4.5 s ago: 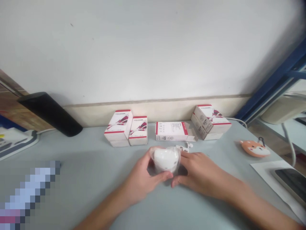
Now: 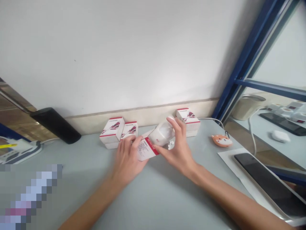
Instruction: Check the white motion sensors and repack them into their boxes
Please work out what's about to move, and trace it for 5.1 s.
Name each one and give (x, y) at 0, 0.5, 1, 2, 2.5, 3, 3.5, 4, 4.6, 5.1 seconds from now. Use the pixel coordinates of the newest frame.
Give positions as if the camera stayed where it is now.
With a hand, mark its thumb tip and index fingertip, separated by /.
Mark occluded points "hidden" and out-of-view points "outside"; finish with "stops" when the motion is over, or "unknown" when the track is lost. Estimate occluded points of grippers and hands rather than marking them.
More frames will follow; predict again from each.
white motion sensor in clear wrap: (162, 134) (149, 142) hidden hidden hidden hidden hidden hidden hidden hidden
red and white sensor box: (146, 149) (144, 154) (142, 157) (144, 156) (143, 156) (142, 156) (141, 158) (139, 153) (141, 155) (141, 155)
small white mounting bracket: (171, 144) hidden hidden (137, 163) (143, 161) (143, 161) (143, 163) (139, 159) (140, 162) hidden
left hand: (146, 150)/(143, 136) (146, 161)/(135, 146) (148, 170)/(133, 145) (149, 171)/(136, 165) (146, 169)/(136, 163) (145, 168)/(135, 164) (147, 170)/(138, 163) (144, 166)/(132, 147) (144, 164)/(140, 153) (142, 163)/(141, 152)
right hand: (156, 144)/(167, 119) (150, 166)/(152, 130) (151, 166)/(142, 157) (151, 165)/(140, 164) (156, 160)/(145, 152) (168, 139)/(165, 138) (154, 163)/(149, 159) (156, 160)/(149, 154) (149, 166)/(149, 147) (148, 168)/(146, 161)

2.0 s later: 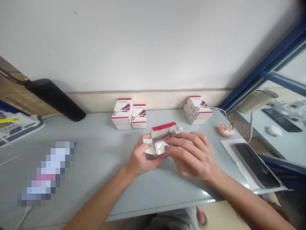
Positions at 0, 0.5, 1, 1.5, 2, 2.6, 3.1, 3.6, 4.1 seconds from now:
red and white sensor box: (161, 141) (160, 140) (159, 140) (159, 142) (161, 139) (162, 141) (161, 141) (163, 132) (147, 125)
left hand: (165, 153)/(154, 148) (163, 151)/(155, 146) (162, 150)/(153, 146) (163, 152)/(156, 146) (162, 149)/(157, 134) (160, 147)/(159, 138) (159, 146)/(161, 137) (149, 134)/(145, 129) (127, 120)/(116, 113)
right hand: (174, 150)/(168, 150) (180, 147)/(172, 139) (182, 126)/(178, 125) (173, 147)/(169, 144) (175, 145)/(172, 140) (171, 150)/(174, 135) (170, 152)/(169, 146) (166, 144)/(167, 123) (161, 132)/(152, 122)

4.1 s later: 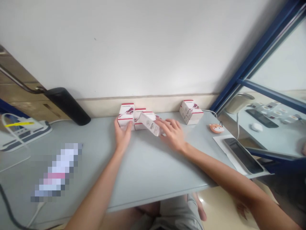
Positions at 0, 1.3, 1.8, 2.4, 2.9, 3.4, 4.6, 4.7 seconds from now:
red and white sensor box: (149, 124) (140, 110) stops
red and white sensor box: (191, 109) (189, 109) (164, 118) (160, 130) (164, 144) (159, 135) (160, 129) (157, 130)
small white mounting bracket: hidden hidden hidden hidden hidden (159, 137) (164, 129) (163, 130)
left hand: (131, 121)/(120, 116) (126, 128)/(121, 116) (154, 137)/(151, 124) (156, 138)/(153, 123) (164, 151)/(179, 154) (161, 141)/(156, 128) (157, 137)/(163, 132) (156, 137)/(162, 131)
right hand: (161, 130)/(154, 121) (188, 113)/(196, 106) (178, 116)/(172, 117) (163, 133)/(162, 126) (160, 128)/(159, 134) (165, 131)/(161, 124) (174, 119)/(170, 118) (171, 126)/(167, 127)

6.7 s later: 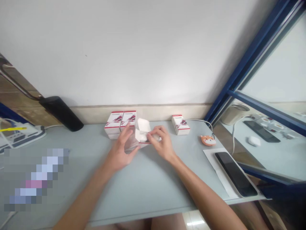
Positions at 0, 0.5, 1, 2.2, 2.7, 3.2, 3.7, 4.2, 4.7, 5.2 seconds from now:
red and white sensor box: (140, 135) (142, 139) (158, 122) (152, 125) stops
white motion sensor with antenna: (143, 137) (159, 129) hidden (146, 142) (148, 144) (153, 150) (155, 152) (155, 153) (153, 152) (149, 147)
clear plastic bag: hidden (161, 127) hidden (153, 113) hidden hidden hidden hidden hidden hidden
left hand: (137, 147)/(134, 132) (137, 145)/(138, 132) (155, 125)/(159, 118) (142, 136)/(152, 135) (143, 140)/(152, 137) (149, 143)/(159, 149) (151, 146)/(161, 151) (150, 147)/(161, 151) (150, 145)/(159, 150) (144, 142)/(154, 144)
right hand: (149, 135)/(148, 136) (173, 119)/(171, 121) unknown

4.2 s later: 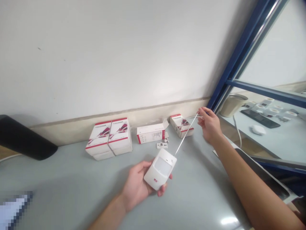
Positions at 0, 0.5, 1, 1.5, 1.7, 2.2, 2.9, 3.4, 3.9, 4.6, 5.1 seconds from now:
white motion sensor with antenna: (160, 169) (158, 169) (151, 163) (150, 160) (150, 159) (146, 159) (146, 159) (145, 157) (143, 156) (144, 152) (152, 153)
clear plastic bag: hidden hidden hidden hidden hidden (158, 127) (161, 125) (152, 126) (152, 124) (145, 127) (150, 135)
left hand: (153, 162)/(168, 166) (152, 160)/(165, 164) (144, 158)/(158, 157) (144, 157)/(155, 153) (143, 157)/(154, 152) (139, 156)/(151, 149) (139, 156)/(150, 151) (138, 153)/(148, 144) (137, 149)/(137, 139) (138, 148)/(141, 145) (148, 157)/(143, 141)
right hand: (198, 108)/(201, 109) (191, 115)/(193, 117) (162, 143)/(167, 144) (164, 127)/(160, 125) (157, 119)/(155, 120) (176, 119)/(173, 118) (163, 130)/(160, 130) (157, 139)/(153, 138) (154, 146)/(148, 146) (150, 142)/(146, 143) (156, 148)/(152, 143)

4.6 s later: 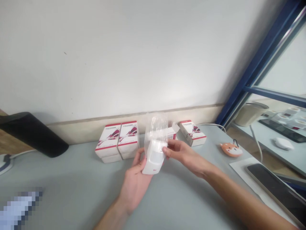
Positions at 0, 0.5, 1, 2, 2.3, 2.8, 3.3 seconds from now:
white motion sensor with antenna: (154, 158) (163, 159) (162, 160) (164, 164) (150, 151) (144, 151) (159, 150)
clear plastic bag: (157, 131) (161, 141) (167, 146) (164, 161) (149, 149) (145, 150) (158, 149)
left hand: (148, 153)/(152, 150) (159, 164)/(153, 146) (163, 168)/(157, 152) (170, 176)/(164, 163) (156, 157)/(155, 144) (152, 153)/(150, 138) (154, 162)/(147, 148)
right hand: (163, 148)/(157, 149) (167, 155)/(162, 149) unknown

